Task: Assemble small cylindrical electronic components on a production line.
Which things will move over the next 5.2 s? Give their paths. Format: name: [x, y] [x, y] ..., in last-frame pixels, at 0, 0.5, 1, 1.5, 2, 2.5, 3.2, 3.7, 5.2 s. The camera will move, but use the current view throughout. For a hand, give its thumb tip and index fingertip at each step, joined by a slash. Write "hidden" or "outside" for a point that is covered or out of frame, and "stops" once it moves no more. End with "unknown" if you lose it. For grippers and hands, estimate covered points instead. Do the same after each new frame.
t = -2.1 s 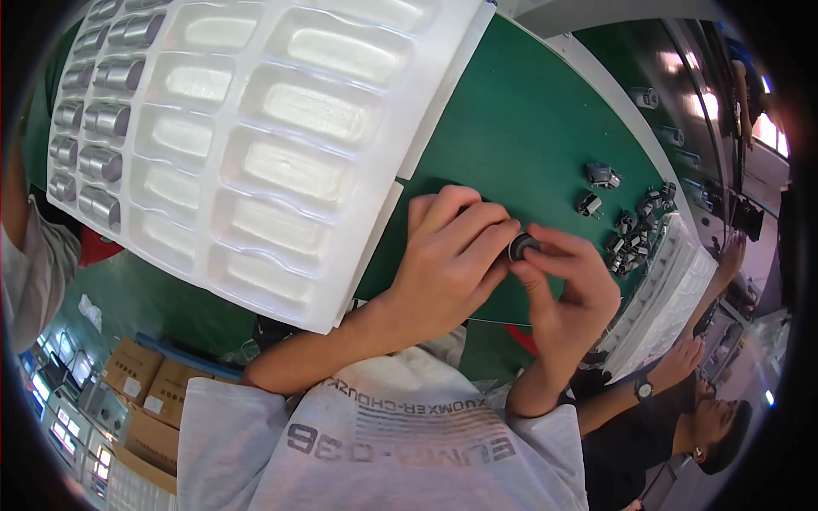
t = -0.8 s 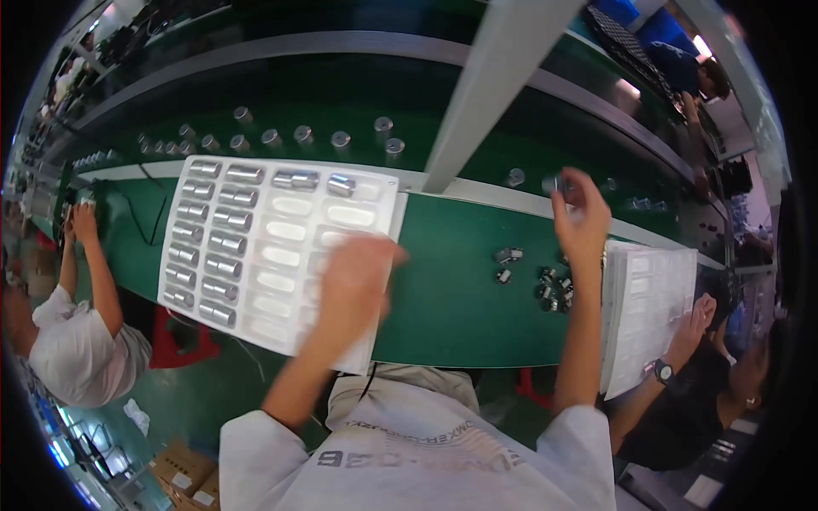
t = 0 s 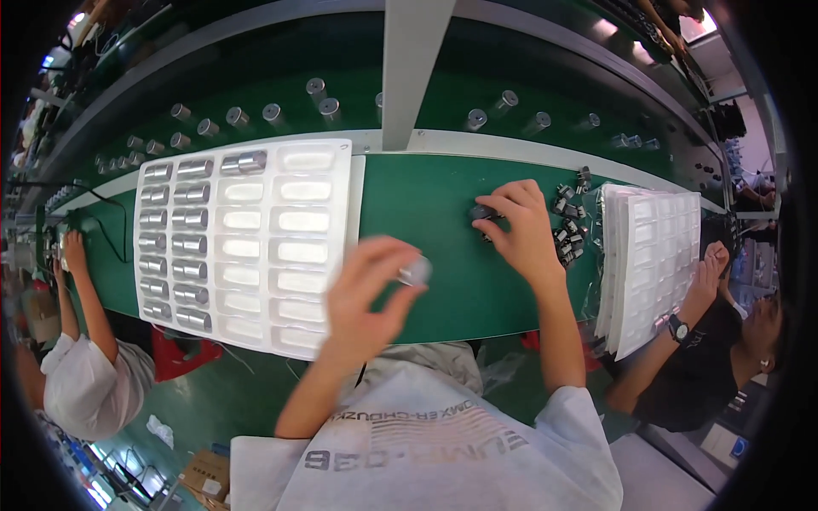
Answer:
silver metal cylinder housing: [413, 271] [439, 280] [444, 281] [442, 281] [439, 283] [445, 283] [442, 283] [438, 285] hidden
silver metal cylinder housing: [252, 161] [252, 161] [252, 161] [252, 161] [252, 161] [252, 161] [252, 161] [252, 161] [264, 150]
small gray electronic insert: [482, 212] [445, 279] [451, 281] [453, 280] [449, 280] [455, 282] [451, 279] [445, 282] hidden
left hand: [418, 286]/[411, 256] [445, 284]/[433, 272] [442, 291]/[437, 274] [444, 290]/[438, 274] [444, 290]/[438, 275] [448, 290]/[437, 280] [446, 286]/[433, 281] [443, 286]/[431, 281] [249, 165]/[256, 148]
right hand: [484, 227]/[481, 199] [456, 286]/[467, 277] [451, 296]/[450, 271] [457, 291]/[457, 273] [453, 296]/[453, 287] [447, 289]/[460, 249] [445, 290]/[463, 240] [445, 276]/[456, 241] [524, 164]/[517, 150]

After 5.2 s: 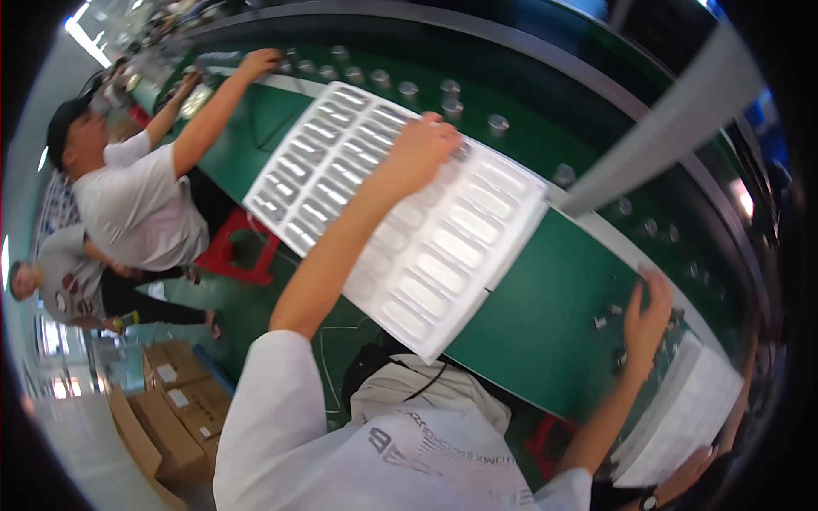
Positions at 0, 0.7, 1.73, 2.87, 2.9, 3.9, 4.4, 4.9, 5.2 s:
silver metal cylinder housing: [458, 149] [500, 205] [542, 344] [534, 345] [540, 346] [655, 244] stops
silver metal cylinder housing: [440, 145] [440, 145] [440, 145] [440, 145] [440, 145] [440, 145] [442, 137] [555, 343] [555, 341]
small gray electronic insert: [615, 310] [605, 334] [554, 343] [548, 340] [548, 340] hidden hidden hidden hidden
small gray electronic insert: [599, 322] [599, 322] [599, 322] [599, 322] [599, 322] [599, 322] [613, 330] [598, 339] [577, 344]
left hand: [442, 154]/[455, 144] [490, 225]/[504, 176] [533, 348]/[544, 333] [538, 350]/[539, 337] [538, 350]/[539, 337] [418, 167]/[438, 151] [443, 148]/[449, 125] [548, 350]/[572, 322] [547, 350]/[564, 327]
right hand: [644, 284]/[645, 270] [595, 343]/[616, 326] [540, 351]/[554, 352] [543, 338]/[608, 295] [532, 328]/[594, 286] [647, 254]/[653, 251] [599, 339]/[615, 321] [582, 353]/[597, 342] [553, 355]/[568, 353]

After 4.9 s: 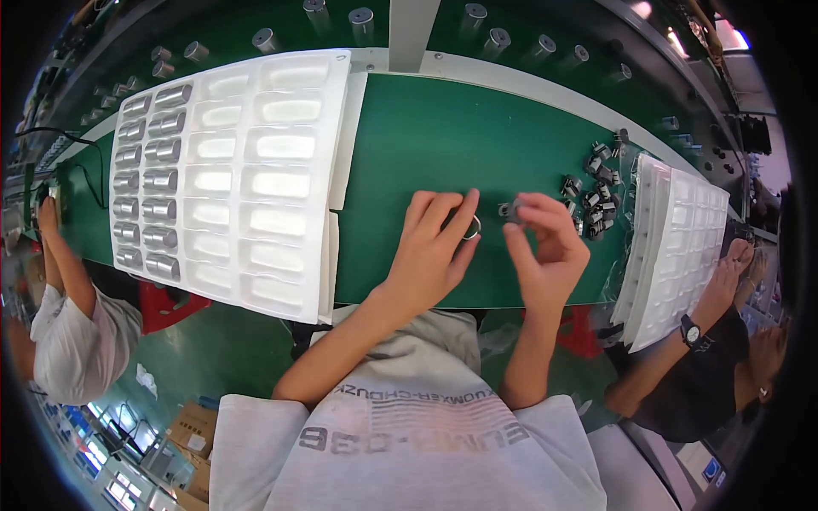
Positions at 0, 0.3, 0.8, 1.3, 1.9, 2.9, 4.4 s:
small gray electronic insert: [513, 212] [485, 229] [468, 223] [458, 225] [462, 224] hidden hidden
left hand: [467, 238]/[477, 196] [465, 238]/[468, 205] [462, 238]/[467, 209] [460, 238]/[466, 211] [472, 234]/[455, 190] [455, 232]/[456, 225] [449, 243]/[457, 241]
right hand: [510, 227]/[522, 207] [472, 244]/[489, 236] [466, 239]/[482, 232] [474, 237]/[486, 226] [461, 237]/[485, 198] [451, 304]/[449, 305] [546, 280]/[532, 269]

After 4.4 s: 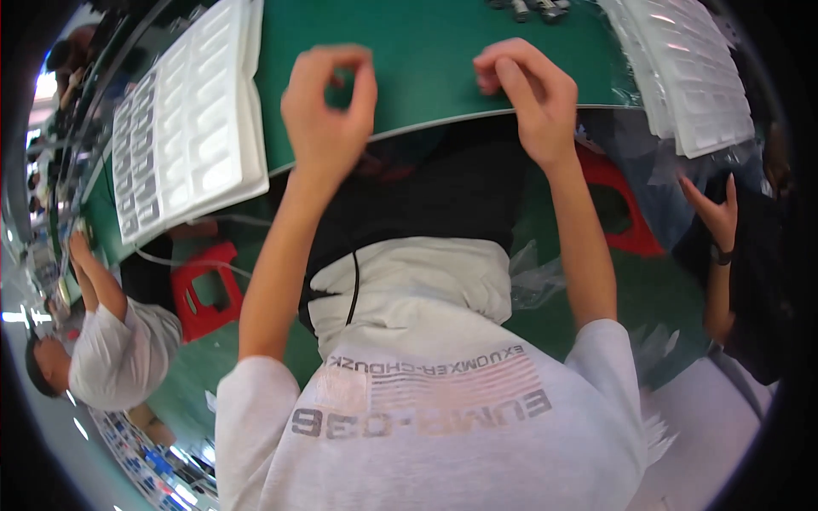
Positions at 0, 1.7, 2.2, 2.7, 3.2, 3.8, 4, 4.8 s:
silver metal cylinder housing: hidden [378, 104] [360, 88] [436, 206] [421, 242] [419, 274] [429, 249] hidden
left hand: [365, 72]/[365, 61] [369, 125]/[362, 118] [365, 100]/[362, 88] [434, 205]/[424, 202] [422, 251]/[418, 240] [430, 270]/[422, 272] [439, 248]/[427, 252] unknown
right hand: [500, 63]/[478, 63] outside [484, 215]/[489, 210] [305, 58]/[317, 49] [463, 114]/[492, 77] [483, 133]/[505, 118] [494, 154]/[505, 129] [473, 109]/[519, 95]

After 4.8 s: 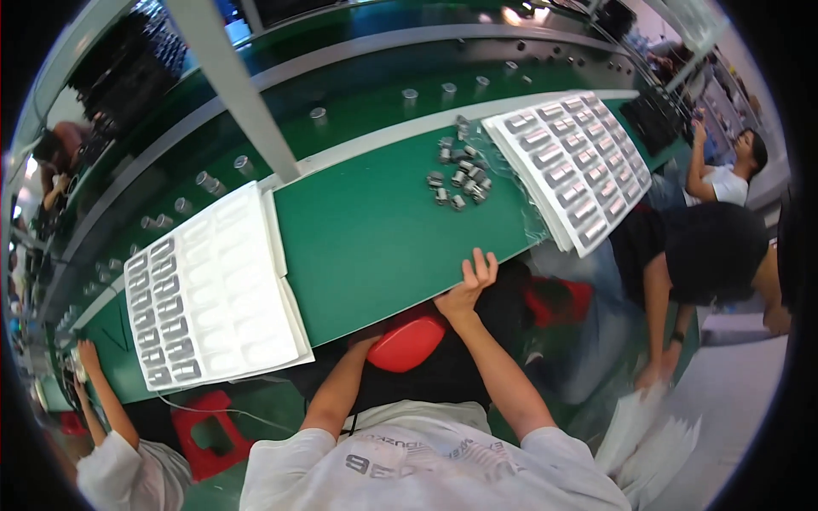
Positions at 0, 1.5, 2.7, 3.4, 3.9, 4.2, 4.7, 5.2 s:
silver metal cylinder housing: hidden hidden hidden [412, 349] [403, 336] [365, 265] hidden hidden
right hand: [434, 271]/[465, 257] [442, 264]/[472, 254] [460, 294]/[485, 273] [445, 321]/[442, 300] [406, 360]/[384, 336] [377, 275]/[378, 229] [334, 145]/[317, 133] [259, 143]/[253, 135]

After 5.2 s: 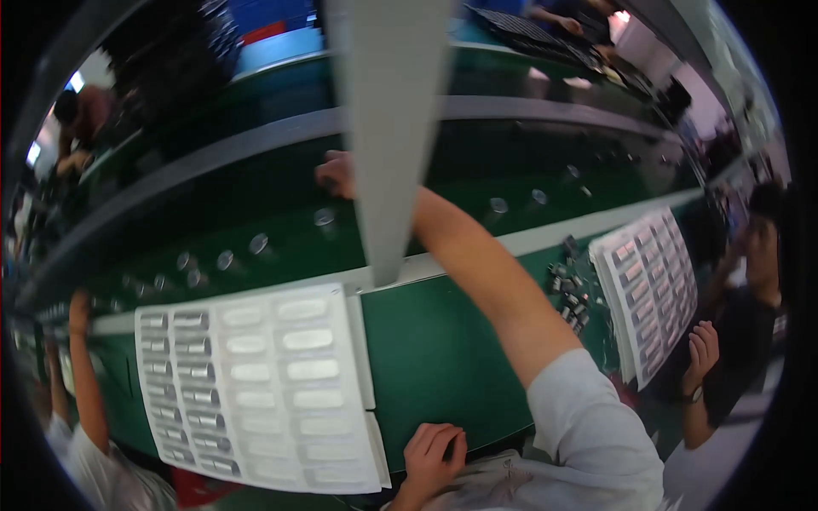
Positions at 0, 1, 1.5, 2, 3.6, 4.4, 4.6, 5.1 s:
handful of gray electronic inserts: [329, 181] [587, 142] [594, 151] hidden hidden hidden hidden hidden
pile of gray electronic inserts: [570, 296] [570, 296] [570, 296] [570, 296] [545, 319] [534, 336] [543, 324] [542, 332]
left hand: [468, 433]/[466, 430] [449, 445]/[449, 442] [455, 436]/[457, 433] [463, 426]/[466, 424] [490, 309]/[467, 289] [503, 398]/[513, 365] [420, 468]/[432, 458] [205, 324]/[209, 306]
right hand: [346, 185]/[338, 171] [581, 146]/[585, 136] [586, 148]/[594, 151] [574, 202]/[581, 193] [541, 303]/[543, 272] [547, 341]/[558, 311] [580, 324]/[583, 304] [563, 341]/[566, 323]

